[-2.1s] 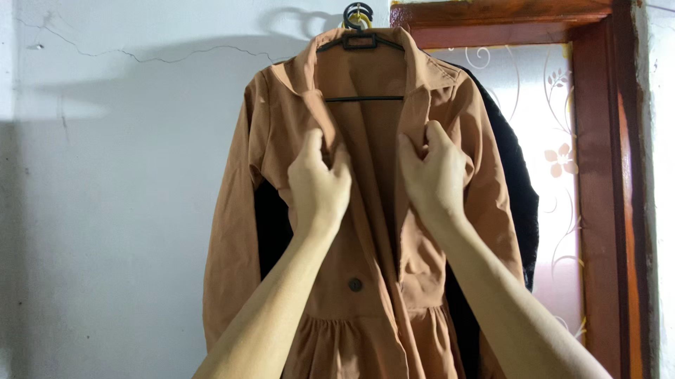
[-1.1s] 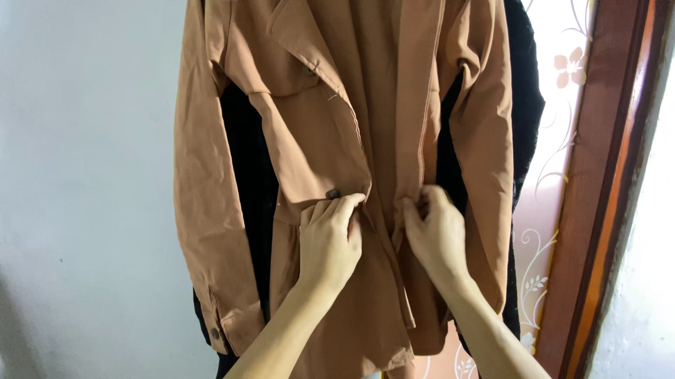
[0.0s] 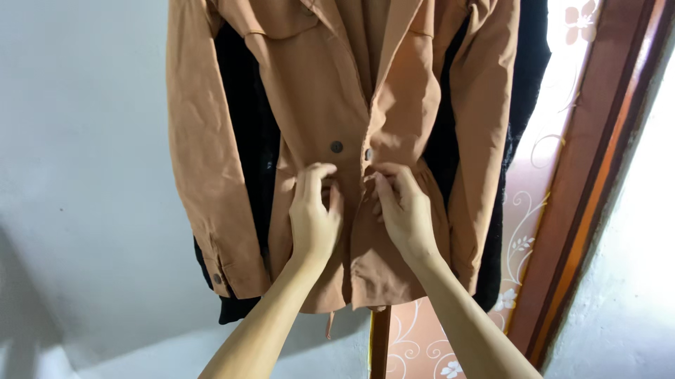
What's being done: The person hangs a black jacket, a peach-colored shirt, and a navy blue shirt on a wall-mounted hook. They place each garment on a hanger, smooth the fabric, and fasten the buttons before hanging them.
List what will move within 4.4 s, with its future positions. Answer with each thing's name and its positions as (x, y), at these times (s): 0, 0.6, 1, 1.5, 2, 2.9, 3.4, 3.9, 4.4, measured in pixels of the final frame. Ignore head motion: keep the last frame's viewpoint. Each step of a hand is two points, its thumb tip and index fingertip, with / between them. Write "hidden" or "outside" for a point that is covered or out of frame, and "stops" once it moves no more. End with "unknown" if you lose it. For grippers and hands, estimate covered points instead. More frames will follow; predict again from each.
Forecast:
peach-colored buttoned shirt: (353, 111) (362, 126) (362, 125) (358, 122) (379, 116) (354, 125) (349, 121) (354, 121) (347, 125)
left hand: (333, 185)/(331, 168) (344, 171)/(337, 170) (359, 164)/(349, 162) (372, 172)/(360, 168) (340, 159)/(338, 165) (322, 179)/(317, 184) (371, 164)/(352, 179) (367, 168)/(360, 173) (366, 174)/(358, 178)
right hand: (376, 178)/(377, 165) (387, 172)/(399, 169) (413, 170)/(418, 171) (388, 168)/(393, 168) (450, 165)/(448, 165) (380, 178)/(386, 174) (378, 166)/(380, 169) (379, 168)/(376, 169) (376, 170)/(373, 172)

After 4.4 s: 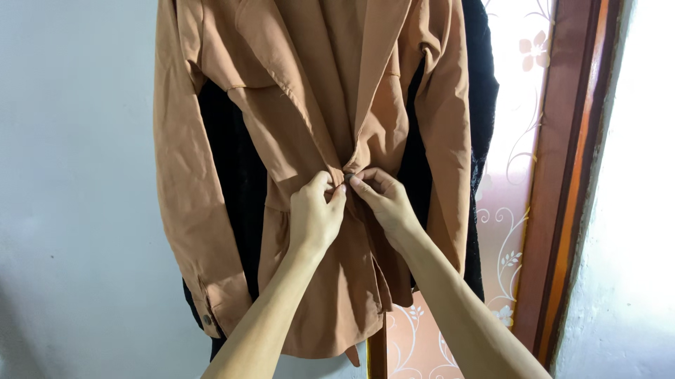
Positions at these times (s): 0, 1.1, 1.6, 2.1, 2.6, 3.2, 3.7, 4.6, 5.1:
peach-colored buttoned shirt: (322, 135) (326, 131) (323, 137) (328, 145) (330, 145) (358, 163) (358, 163) (352, 163) (353, 155)
left hand: (343, 183)/(336, 187) (338, 174)/(337, 172) (344, 174)/(336, 180) (347, 187)/(335, 188) (348, 189)/(340, 186) (304, 146)/(259, 110) (322, 141)/(311, 120) (314, 90)/(324, 47) (355, 102)/(348, 64)
right hand: (355, 178)/(353, 180) (354, 180)/(358, 176) (348, 193)/(360, 179) (354, 193)/(353, 189) (356, 183)/(351, 191) (488, 139)/(518, 107) (456, 132)/(451, 119) (364, 122)/(399, 92) (424, 99)/(420, 98)

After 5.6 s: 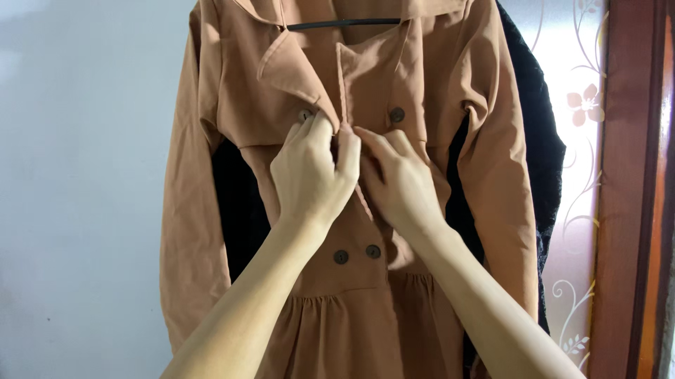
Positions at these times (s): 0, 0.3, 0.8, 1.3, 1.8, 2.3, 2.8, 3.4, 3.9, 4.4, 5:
peach-colored buttoned shirt: (356, 205) (358, 206) (349, 208) (351, 203) (344, 195) (342, 199) (343, 212) stops
left hand: (347, 124)/(341, 130) (367, 147)/(369, 132) (324, 143)/(323, 93) (341, 144)/(343, 87) (345, 154)/(344, 118) (356, 209)/(359, 176) (363, 275)/(362, 232) (338, 201)/(341, 162) (329, 208)/(333, 168) (348, 222)/(352, 193) (418, 320)/(405, 298)
right hand: (380, 160)/(364, 129) (380, 152)/(375, 141) (377, 124)/(389, 120) (370, 81)/(378, 73) (350, 35)/(357, 42) (349, 63)/(376, 21) (371, 138)/(394, 99) (403, 143)/(407, 119) (454, 151)/(444, 137) (438, 187)/(425, 172) (428, 323)/(457, 300)

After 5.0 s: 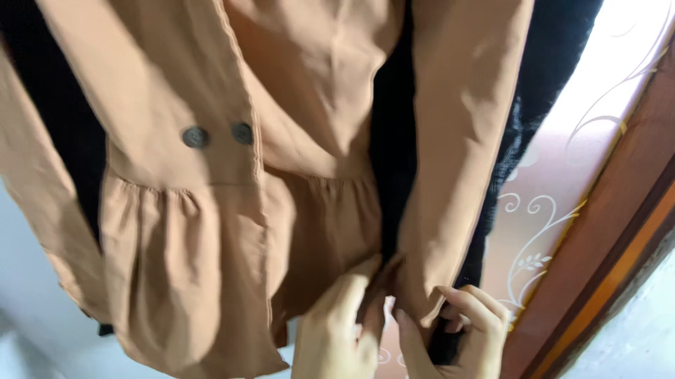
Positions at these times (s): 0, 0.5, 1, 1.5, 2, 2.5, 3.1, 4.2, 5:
peach-colored buttoned shirt: (248, 68) (239, 100) (247, 96) (217, 87) (205, 110) (225, 113) (118, 183) stops
left hand: (382, 300)/(376, 262) (390, 278)/(385, 277) (370, 282)/(375, 287) (357, 303)/(360, 301) (340, 292)/(353, 272) (336, 316)/(324, 290) outside outside unknown
right hand: (398, 305)/(453, 291) (451, 282)/(461, 270) (428, 299)/(445, 288) (381, 308)/(394, 296) (384, 297)/(394, 306) (376, 313)/(398, 315) outside outside outside

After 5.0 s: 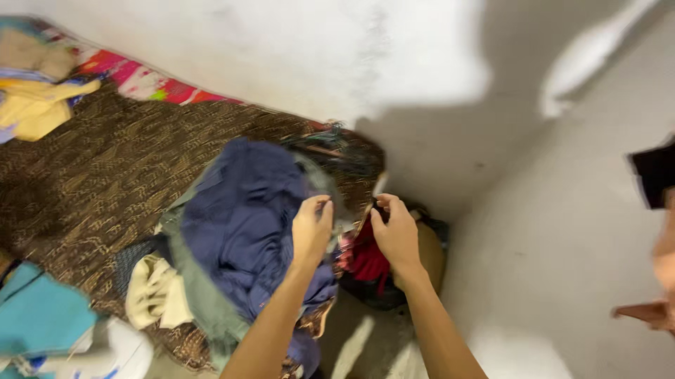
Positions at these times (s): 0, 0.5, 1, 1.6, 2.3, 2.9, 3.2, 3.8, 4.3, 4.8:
navy blue shirt: (251, 226) (251, 226) (251, 226) (251, 226) (251, 226) (251, 226) (251, 226) (257, 209) (247, 195) (180, 202)
gray plastic hanger: hidden hidden hidden hidden (338, 151) (296, 120) (252, 133) (282, 156) (281, 152) (235, 163)
left hand: (329, 202)/(325, 196) (188, 236)/(185, 230) (209, 196)/(208, 193) (300, 142)/(299, 140) (321, 151)/(322, 145) (283, 123)/(285, 111) (222, 143)/(214, 136) (229, 201)/(231, 190) (204, 171)/(204, 181) (192, 128)/(188, 138)
right hand: (373, 209)/(380, 196) (264, 218)/(267, 205) (268, 197)/(272, 187) (347, 147)/(350, 145) (362, 157)/(363, 152) (300, 118)/(305, 109) (245, 125)/(250, 124) (279, 142)/(284, 144) (278, 138)/(284, 138) (224, 144)/(234, 142)

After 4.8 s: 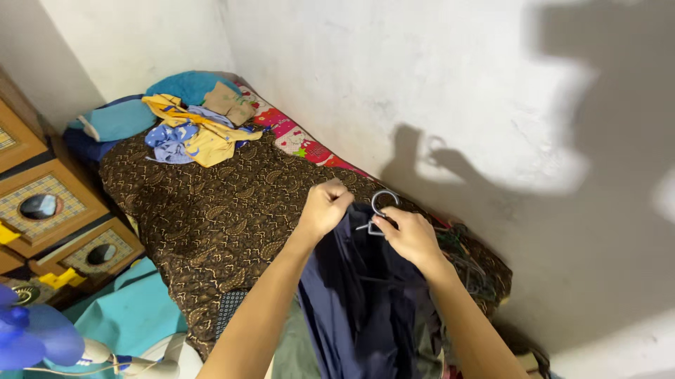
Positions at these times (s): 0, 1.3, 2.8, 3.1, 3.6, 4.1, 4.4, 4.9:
navy blue shirt: (356, 295) (369, 309) (371, 289) (386, 291) (413, 263) (402, 274) (400, 264) (402, 267)
gray plastic hanger: (380, 240) (396, 249) (369, 225) (374, 227) (397, 181) (405, 210) (396, 194) (400, 196)
left hand: (349, 196)/(342, 204) (362, 193)/(362, 199) (347, 223)/(348, 217) (350, 223)/(345, 210) (370, 180)/(366, 181) (378, 206)/(380, 196) (373, 192)/(371, 185) (380, 195)/(377, 189)
right hand: (376, 220)/(382, 217) (392, 227)/(395, 235) (451, 230)/(440, 229) (476, 200)/(474, 196) (522, 188)/(538, 167) (478, 182)/(468, 171) (456, 197)/(452, 159) (441, 207)/(447, 192)

